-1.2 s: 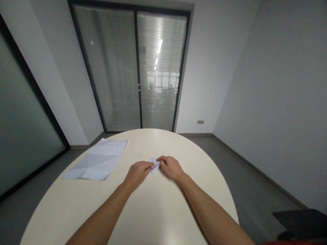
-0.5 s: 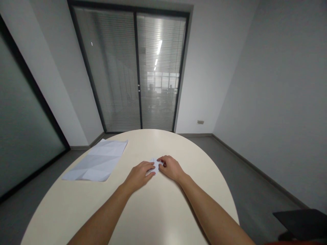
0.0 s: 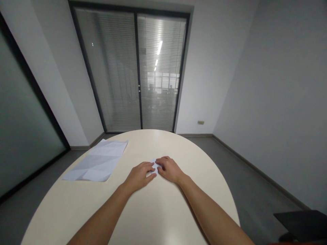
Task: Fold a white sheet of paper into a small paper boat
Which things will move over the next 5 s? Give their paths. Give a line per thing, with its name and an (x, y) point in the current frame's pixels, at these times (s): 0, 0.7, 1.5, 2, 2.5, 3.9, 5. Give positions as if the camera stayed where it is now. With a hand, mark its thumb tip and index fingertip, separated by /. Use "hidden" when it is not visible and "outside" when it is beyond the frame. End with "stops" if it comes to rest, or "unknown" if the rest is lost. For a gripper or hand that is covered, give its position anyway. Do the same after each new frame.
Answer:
left hand: (155, 173)/(156, 171) (152, 175)/(154, 165) (153, 173)/(154, 165) (151, 169)/(153, 166) (149, 170)/(152, 166) (150, 167)/(149, 155) (148, 160)/(150, 160)
right hand: (160, 167)/(155, 163) (156, 179)/(152, 163) (154, 182)/(150, 165) (156, 171)/(153, 164) (159, 166)/(157, 162) (157, 165)/(157, 158) (155, 159)/(153, 159)

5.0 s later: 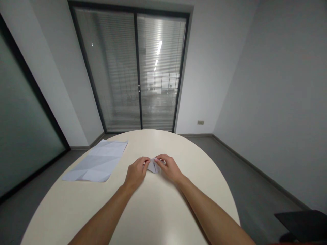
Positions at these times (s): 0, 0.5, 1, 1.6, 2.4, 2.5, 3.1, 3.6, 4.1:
folded white paper boat: (153, 165) (151, 165) (151, 158) (151, 159) (153, 161) (154, 163) (154, 165) (153, 169) (153, 169)
left hand: (148, 161)/(150, 161) (142, 158)/(144, 158) (135, 156)/(136, 155) (136, 157)/(137, 157) (145, 163)/(148, 155) (150, 165)/(153, 156) (151, 167)/(153, 166) (146, 171)/(152, 169) (147, 169)/(155, 165)
right hand: (155, 160)/(153, 160) (161, 158)/(158, 158) (166, 155)/(163, 153) (166, 161)/(162, 155) (158, 165)/(156, 156) (158, 165)/(155, 157) (156, 166)/(155, 167) (152, 178)/(151, 164) (149, 179)/(154, 162)

